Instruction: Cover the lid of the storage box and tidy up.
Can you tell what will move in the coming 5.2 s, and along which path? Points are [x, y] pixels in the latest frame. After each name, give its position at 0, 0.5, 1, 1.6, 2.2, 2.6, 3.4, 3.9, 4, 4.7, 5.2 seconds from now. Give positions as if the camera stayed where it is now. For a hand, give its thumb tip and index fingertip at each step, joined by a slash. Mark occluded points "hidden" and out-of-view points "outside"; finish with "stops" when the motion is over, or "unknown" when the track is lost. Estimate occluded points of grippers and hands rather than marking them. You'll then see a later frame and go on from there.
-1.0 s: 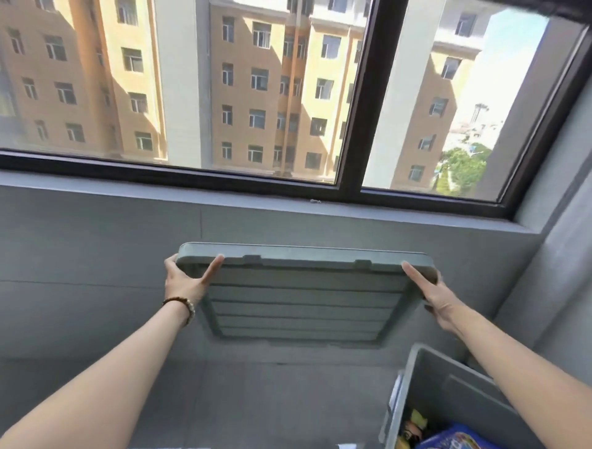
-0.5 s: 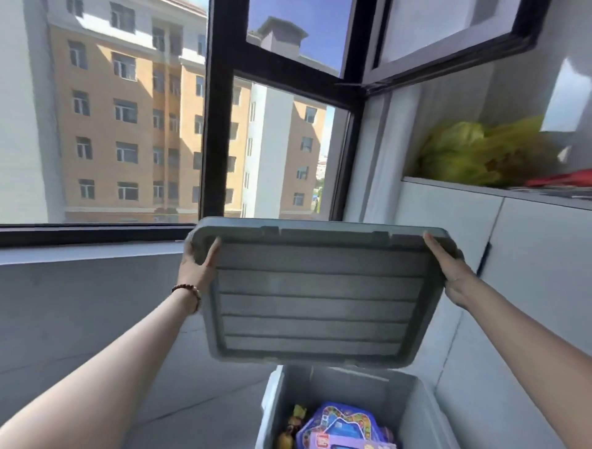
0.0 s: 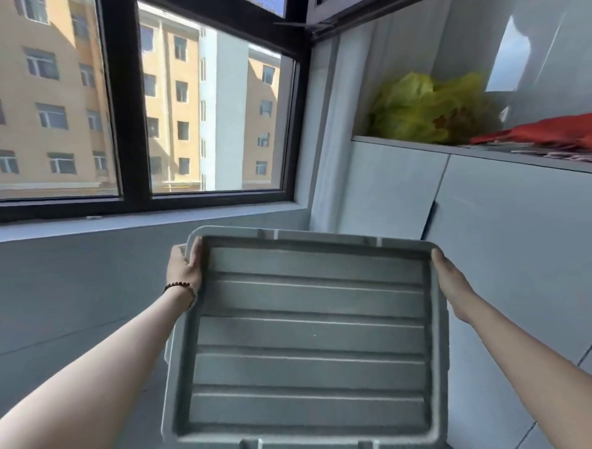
grey-green ribbed plastic lid: [310, 338] [312, 371] [306, 385] [311, 388] [310, 380] [305, 375] [306, 377] [306, 379] [305, 379] [306, 377] [311, 379]
left hand: [199, 240]/[196, 253] [236, 299]/[227, 313] [236, 322]/[231, 338] [276, 376]/[259, 355] [283, 367]/[266, 345] [356, 387]/[340, 363] [354, 386]/[340, 365] [356, 388]/[339, 365] [353, 388]/[340, 366] [353, 385]/[339, 364] [220, 366]/[195, 351]
right hand: [434, 247]/[433, 250] [390, 317]/[391, 321] [379, 341]/[379, 344] [356, 381]/[360, 365] [356, 378]/[360, 360] [385, 391]/[400, 409] [389, 387]/[394, 394] [386, 379]/[393, 388] [387, 379]/[396, 384] [383, 369]/[388, 374] [266, 355]/[271, 339]

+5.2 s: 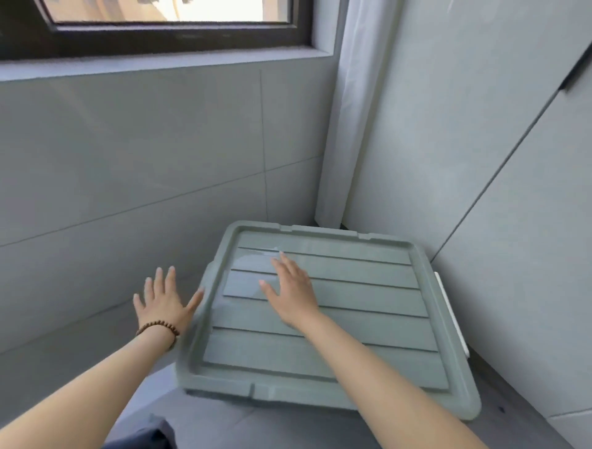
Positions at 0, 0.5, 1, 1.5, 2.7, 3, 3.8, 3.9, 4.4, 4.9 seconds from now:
grey-green ribbed plastic lid: [326, 310] [323, 303] [316, 301] [322, 301] [319, 308] [311, 291] [285, 222] [288, 226] [293, 232] [286, 232]
grey-green storage box with white latches: [324, 341] [324, 341] [324, 341] [324, 341] [319, 330] [311, 307] [284, 224] [287, 227] [291, 237] [283, 240]
left hand: [203, 288]/[171, 267] [210, 304]/[208, 317] [216, 305]/[201, 309] [214, 291]/[203, 295] [248, 281]/[204, 278] [230, 256]/[197, 280] [211, 221]/[173, 257] [218, 227]/[180, 264] [223, 233]/[182, 259] [258, 241]/[246, 224]
right hand: [263, 278]/[272, 256] [215, 278]/[208, 269] [205, 281]/[205, 268] [216, 278]/[208, 268] [407, 288]/[424, 302] [400, 254]/[418, 272] [327, 162]/[346, 181] [329, 167]/[348, 189] [323, 175]/[339, 185] [276, 229]/[283, 217]

